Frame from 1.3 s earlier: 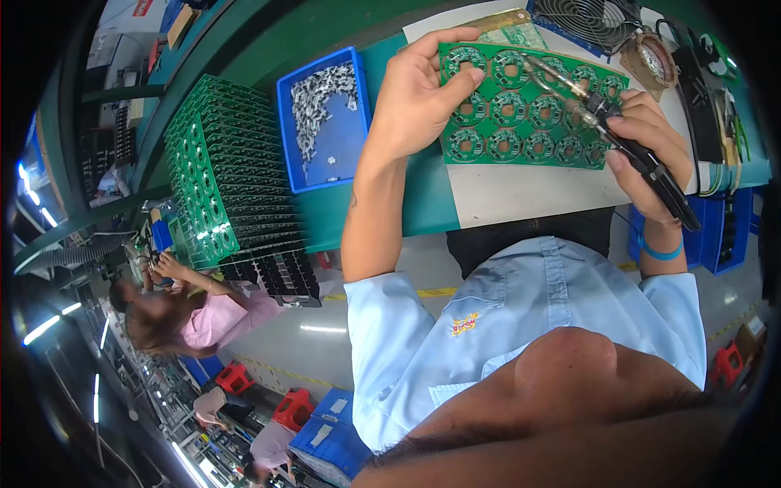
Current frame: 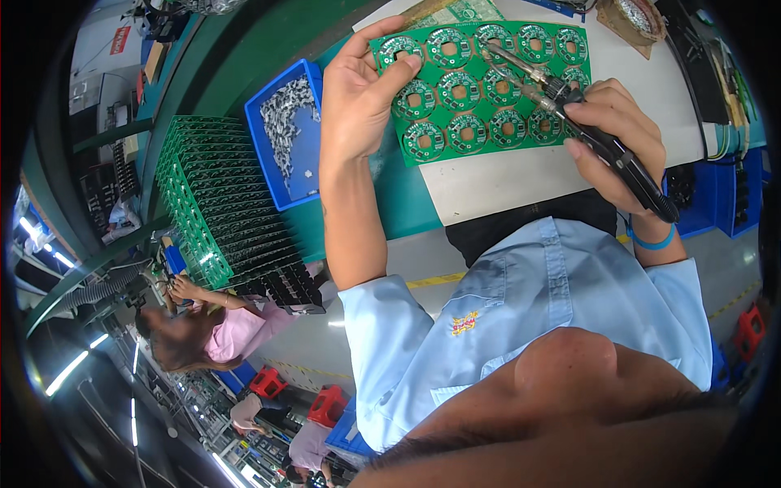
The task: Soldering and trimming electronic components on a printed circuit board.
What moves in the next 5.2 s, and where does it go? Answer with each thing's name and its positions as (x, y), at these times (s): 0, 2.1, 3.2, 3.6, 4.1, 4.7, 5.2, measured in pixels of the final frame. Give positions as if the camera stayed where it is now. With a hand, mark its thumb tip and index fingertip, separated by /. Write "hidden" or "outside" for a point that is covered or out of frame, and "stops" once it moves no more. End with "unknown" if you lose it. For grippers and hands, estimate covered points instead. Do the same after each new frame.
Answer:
green circuit board panel: (494, 88) (492, 89) (496, 86) (501, 77) stops
black-handled soldering iron: (578, 116) (608, 123) (586, 99) (590, 97) stops
left hand: (415, 64)/(404, 23) (414, 62)/(403, 23) (422, 57)/(401, 18) (430, 57)/(417, 20) (451, 85)/(435, 26) (447, 87)/(436, 41) (446, 90)/(435, 43)
right hand: (574, 148)/(564, 112) (596, 153)/(599, 120) (556, 146)/(568, 111) (561, 144)/(572, 110) (559, 142)/(574, 105) (559, 141)/(571, 108) (558, 140)/(571, 110)

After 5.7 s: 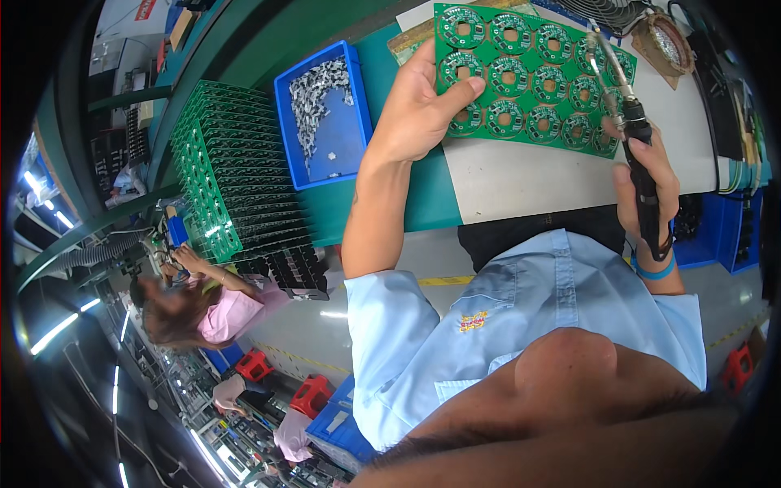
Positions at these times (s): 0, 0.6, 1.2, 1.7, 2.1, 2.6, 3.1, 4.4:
black-handled soldering iron: (636, 127) (574, 138) (574, 138) (578, 138) (579, 139) (590, 141) (645, 128) (585, 136)
right hand: (598, 168)/(617, 138) (571, 170)/(561, 143) (574, 171)/(562, 144) (578, 172)/(566, 145) (577, 175)/(566, 147) (588, 181)/(580, 148) (639, 165)/(647, 121) (589, 174)/(579, 137)

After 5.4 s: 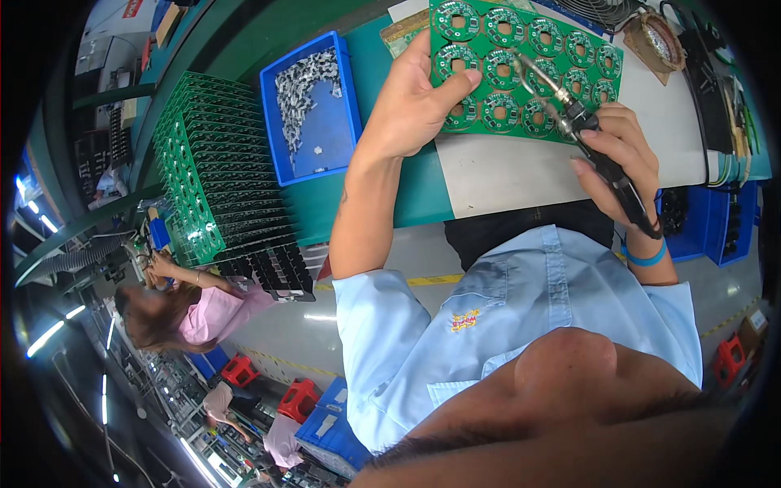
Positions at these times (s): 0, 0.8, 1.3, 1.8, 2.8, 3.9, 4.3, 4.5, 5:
black-handled soldering iron: (586, 132) (590, 130) (686, 125) (586, 116) (587, 138) (561, 162) stops
right hand: (575, 162)/(579, 132) (584, 164)/(581, 130) (661, 116)/(679, 95) (567, 157)/(576, 120) (572, 174)/(578, 145) (561, 193)/(553, 172) stops

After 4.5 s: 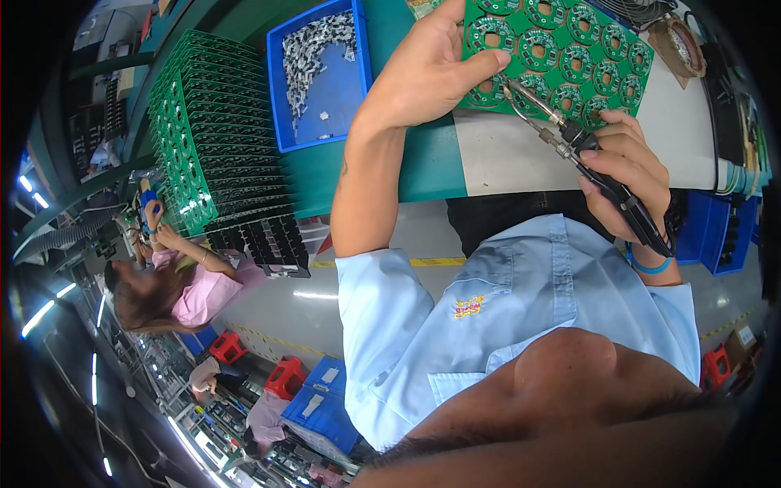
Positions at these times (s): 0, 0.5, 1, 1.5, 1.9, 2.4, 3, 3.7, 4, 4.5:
black-handled soldering iron: (586, 148) (589, 150) (590, 149) (596, 147) (602, 148) (609, 149) (709, 134) (619, 144) (594, 146) (589, 144)
left hand: (504, 60)/(512, 10) (503, 60)/(509, 12) (503, 61)/(512, 12) (505, 61)/(513, 9) (504, 60)/(514, 5) (502, 60)/(511, 8) (497, 61)/(498, 13) (498, 48)/outside stops
right hand: (584, 180)/(578, 159) (583, 180)/(578, 161) (583, 179)/(579, 159) (592, 187)/(587, 156) (599, 190)/(593, 153) (607, 192)/(602, 156) (689, 131)/(702, 109) (616, 180)/(619, 140) (590, 184)/(588, 145) (588, 181)/(585, 145)

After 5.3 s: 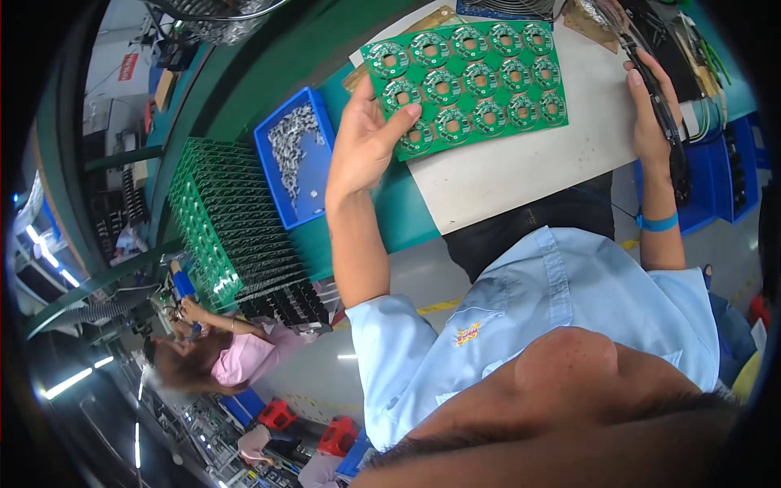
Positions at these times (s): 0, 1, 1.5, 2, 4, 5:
green circuit board panel: (473, 83) (460, 107) (465, 106) (464, 107) (460, 114) (463, 114)
black-handled soldering iron: (647, 81) (645, 85) (574, 73) (570, 75) (590, 85) (595, 81)
left hand: (418, 112)/(405, 70) (409, 150)/(367, 127) (407, 149)/(364, 132) (393, 151)/(365, 141) (384, 154)/(358, 144) (387, 154)/(360, 142)
right hand: (630, 74)/(634, 51) (627, 84)/(632, 59) (559, 105)/(562, 79) (554, 102)/(554, 76) (556, 109)/(576, 83) (561, 109)/(582, 82)

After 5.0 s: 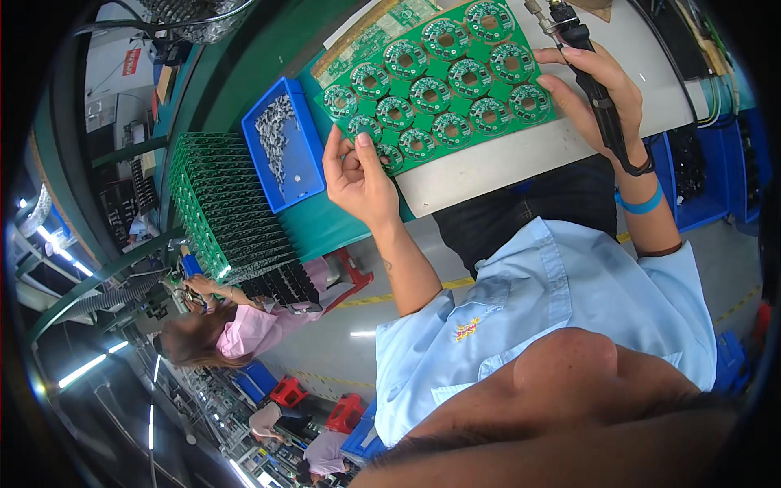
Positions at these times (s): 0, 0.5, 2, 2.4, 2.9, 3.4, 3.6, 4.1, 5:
green circuit board panel: (433, 93) (430, 96) (424, 86) (427, 88) (422, 93) (415, 109) (441, 114) (448, 124) (455, 122)
black-handled soldering iron: (581, 51) (582, 51) (549, 34) (551, 32) (545, 32) (561, 40) (574, 41) (600, 55) (602, 44)
left hand: (363, 137)/(336, 126) (360, 138)/(332, 129) (350, 145)/(325, 133) (352, 138)/(327, 129) (338, 149)/(310, 147) (337, 151)/(319, 157) (356, 148)/(339, 154) (376, 156)/(338, 171) (380, 149)/(343, 170)
right hand: (545, 83)/(561, 52) (546, 87)/(563, 55) (523, 66)/(539, 38) (525, 61)/(541, 36) (514, 73)/(541, 42) (526, 72)/(556, 47) (540, 68)/(562, 43) (549, 87)/(580, 56) (556, 85)/(583, 50)

